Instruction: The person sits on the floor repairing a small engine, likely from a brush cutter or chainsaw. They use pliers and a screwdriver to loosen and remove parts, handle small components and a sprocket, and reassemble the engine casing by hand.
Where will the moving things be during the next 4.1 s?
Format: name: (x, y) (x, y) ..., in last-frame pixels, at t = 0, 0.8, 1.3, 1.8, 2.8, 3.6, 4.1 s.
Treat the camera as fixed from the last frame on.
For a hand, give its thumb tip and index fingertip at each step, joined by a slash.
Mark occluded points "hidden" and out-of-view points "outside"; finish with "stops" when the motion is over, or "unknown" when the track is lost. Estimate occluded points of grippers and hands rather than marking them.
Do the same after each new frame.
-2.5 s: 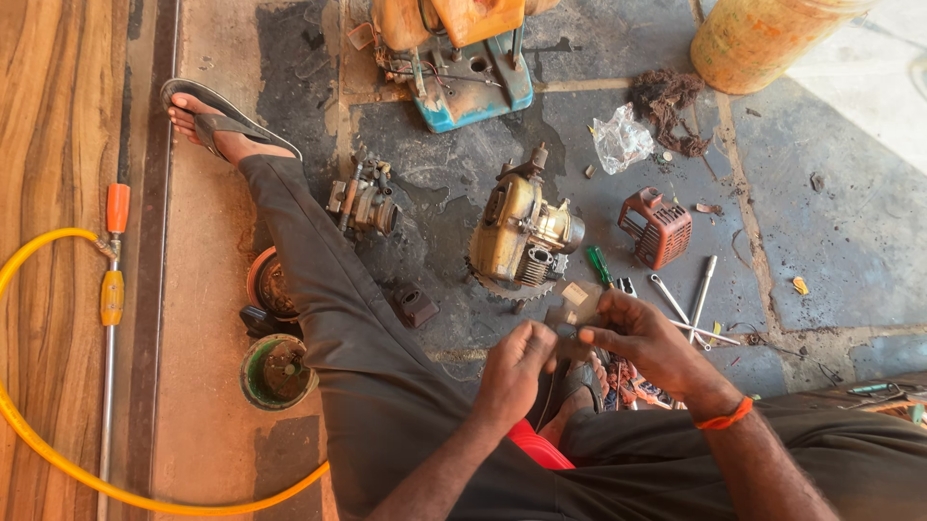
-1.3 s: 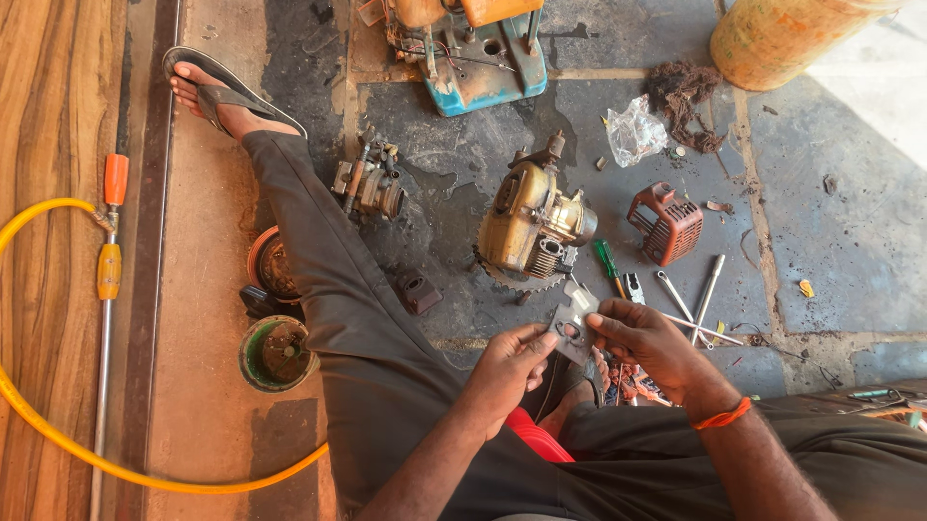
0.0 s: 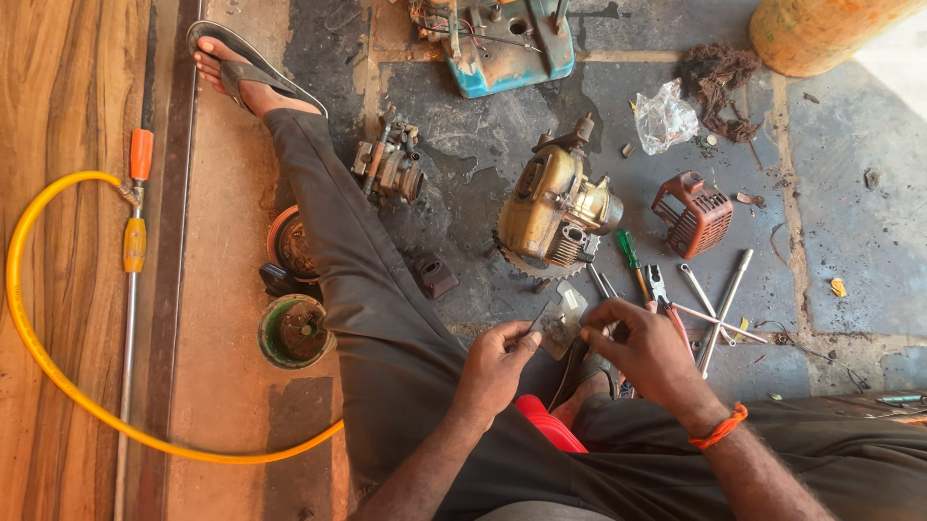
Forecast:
thin grey gasket plate: (561, 321) (554, 344) (523, 328) (484, 325) (505, 316) (533, 332) (528, 333)
left hand: (537, 336)/(542, 330) (532, 336)/(532, 339) (488, 307)/(492, 326) (419, 252)/(429, 264) (477, 307)/(489, 316) (513, 322)/(518, 326) (505, 319)/(507, 324)
right hand: (586, 337)/(589, 331) (574, 344)/(579, 336) (548, 348)/(546, 325) (488, 319)/(502, 333) (538, 324)/(529, 326) (548, 335)/(536, 340) (547, 323)/(540, 341)

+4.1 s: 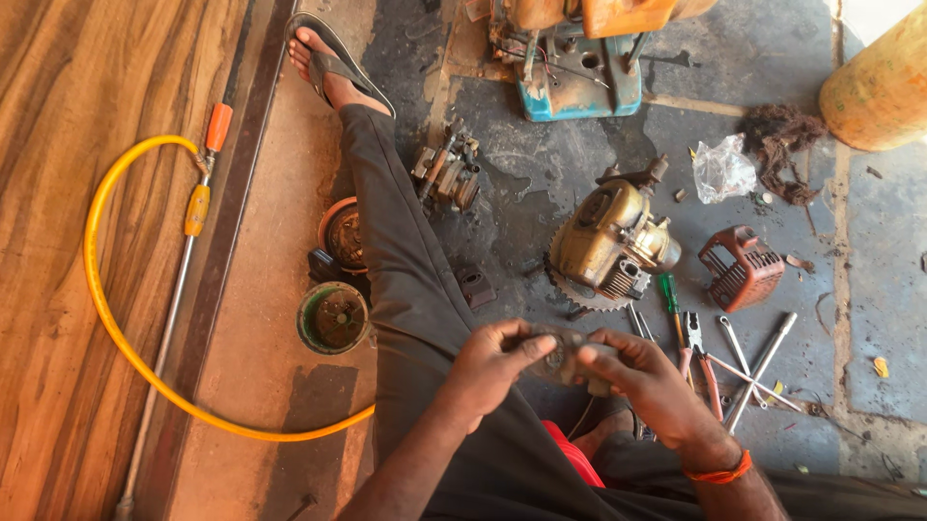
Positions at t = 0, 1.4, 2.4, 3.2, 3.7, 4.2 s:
thin grey gasket plate: (566, 357) (405, 317) hidden hidden (413, 317) (413, 317)
short steel spanner: (539, 371) (539, 371) (539, 371) (539, 371) (539, 371) (506, 371)
left hand: (548, 340)/(548, 346) (393, 284)/(399, 295) (378, 346)/(408, 349) (380, 324)/(400, 282) (254, 231)/(291, 195) (325, 301)/(281, 248)
right hand: (587, 351)/(576, 368) (628, 327)/(620, 343) (804, 333)/(790, 301) (807, 374)/(818, 323) (569, 375)/(558, 360) (512, 364)/(517, 361)

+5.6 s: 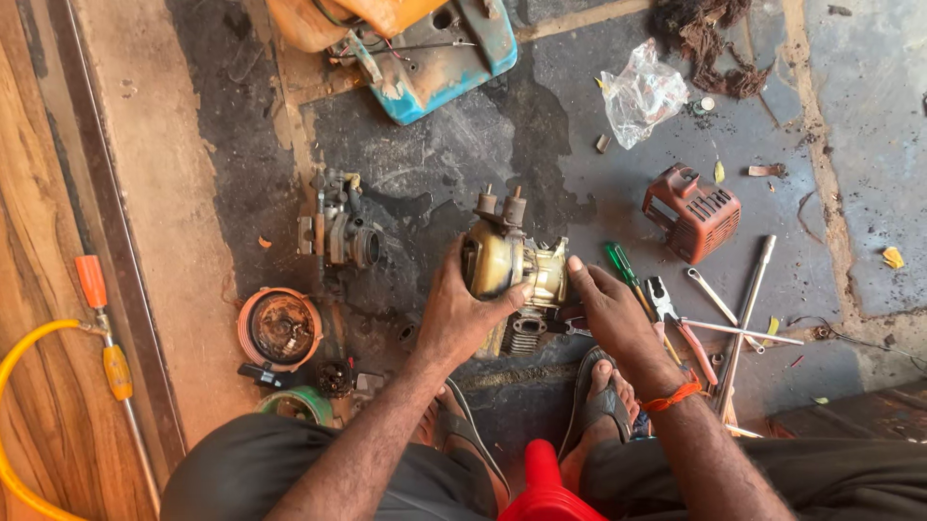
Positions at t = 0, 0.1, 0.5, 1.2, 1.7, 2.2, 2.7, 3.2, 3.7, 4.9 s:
small brass-coloured engine: (516, 275) (515, 275) (501, 287) (479, 282) (488, 270) (476, 279) (471, 281) (460, 280) (439, 349) (505, 377)
left hand: (525, 293)/(460, 234) (524, 295)/(458, 232) (516, 295)/(446, 230) (486, 261)/(436, 212) (492, 242)/(446, 206) (505, 247)/(420, 201) (510, 249)/(418, 209) (488, 256)/(413, 205) (456, 321)/(403, 245) (432, 294)/(481, 271)
right hand: (577, 264)/(564, 273) (575, 264)/(562, 272) (573, 259)/(559, 258) (577, 246)/(567, 222) (569, 254)/(573, 239) (567, 268)/(573, 253) (538, 336)/(521, 313) (484, 394)/(482, 345) (536, 342)/(539, 354) (572, 341)/(558, 271)

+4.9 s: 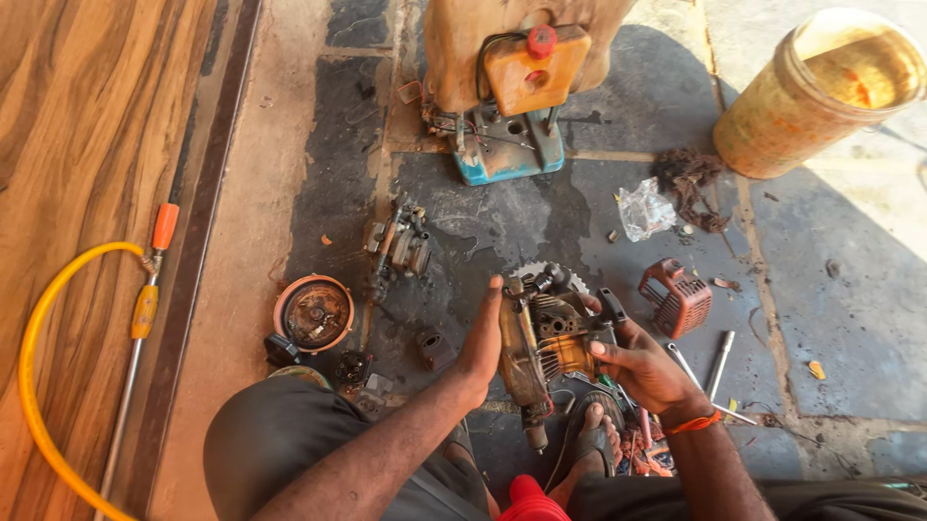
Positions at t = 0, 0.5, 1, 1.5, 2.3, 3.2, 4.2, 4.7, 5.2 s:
small brass-coloured engine: (550, 344) (557, 313) (593, 313) (588, 312) (562, 324) (568, 312) (574, 305) stops
left hand: (493, 284)/(519, 292) (529, 239)/(558, 246) (613, 224)/(629, 240) (632, 226)/(633, 241) (570, 325)/(571, 275) (546, 285)/(515, 217) (371, 369)/(338, 335) unknown
right hand: (593, 347)/(582, 302) (565, 372)/(578, 309) (570, 353)/(605, 306) (546, 343)/(598, 320) (534, 369)/(580, 346) (712, 371)/(708, 336) (650, 480)/(617, 464) (601, 493)/(587, 456) (634, 477)/(632, 446)

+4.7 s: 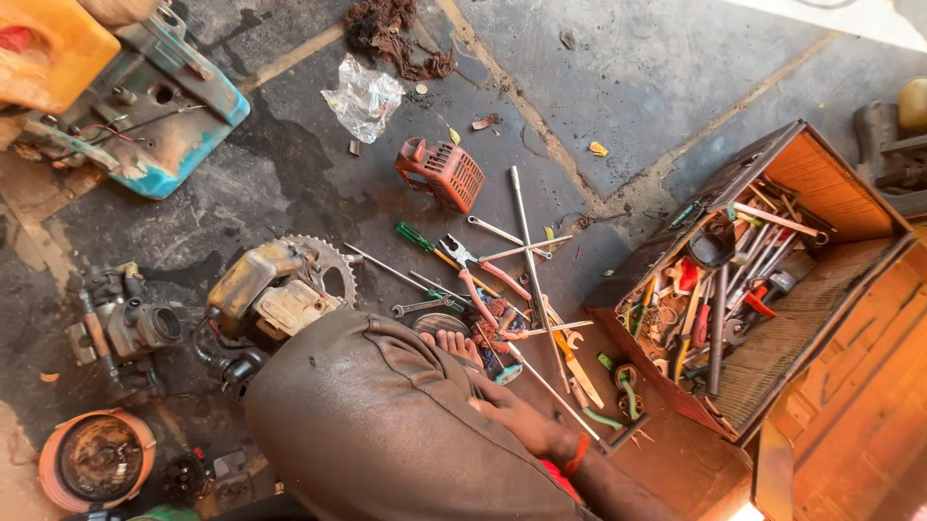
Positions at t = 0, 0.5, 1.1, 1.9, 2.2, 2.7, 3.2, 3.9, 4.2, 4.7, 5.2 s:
small brass-coloured engine: (268, 304) (268, 304) (268, 304) (280, 306) (283, 302) stops
green T-handle wrench: hidden hidden hidden (328, 272) (322, 275) (263, 312) (309, 262) (321, 277) (363, 276) (360, 283) (333, 298)
right hand: (472, 404)/(456, 371) (497, 364)/(482, 339) (466, 202)/(452, 153) (322, 282)/(299, 239) (319, 292)/(295, 247) (268, 323)/(252, 299) (302, 279)/(320, 255) (306, 294)/(314, 267) (345, 282)/(337, 243) (344, 289)/(329, 259) (318, 299)/(301, 265)

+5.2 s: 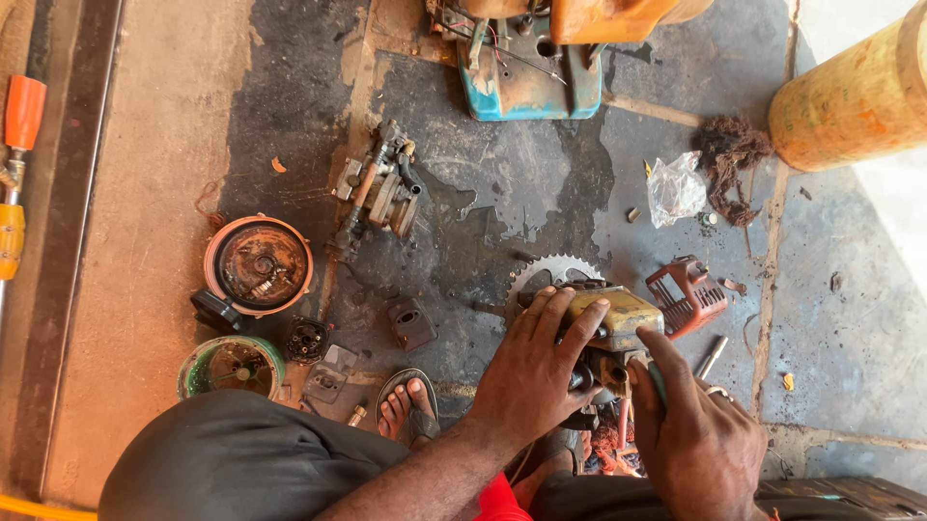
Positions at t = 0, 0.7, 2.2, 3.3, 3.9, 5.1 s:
green T-handle wrench: (656, 381) (646, 344) (634, 358) (627, 339) stops
left hand: (606, 397)/(601, 302) (600, 388)/(598, 297) (590, 399)/(602, 281) (616, 354)/(606, 320) (597, 345)/(608, 325) (611, 342)/(611, 317)
right hand: (635, 365)/(647, 330) (633, 339)/(652, 318) (652, 393)/(648, 343) (689, 356)/(700, 320) (675, 359)/(687, 317) (608, 368)/(675, 346)

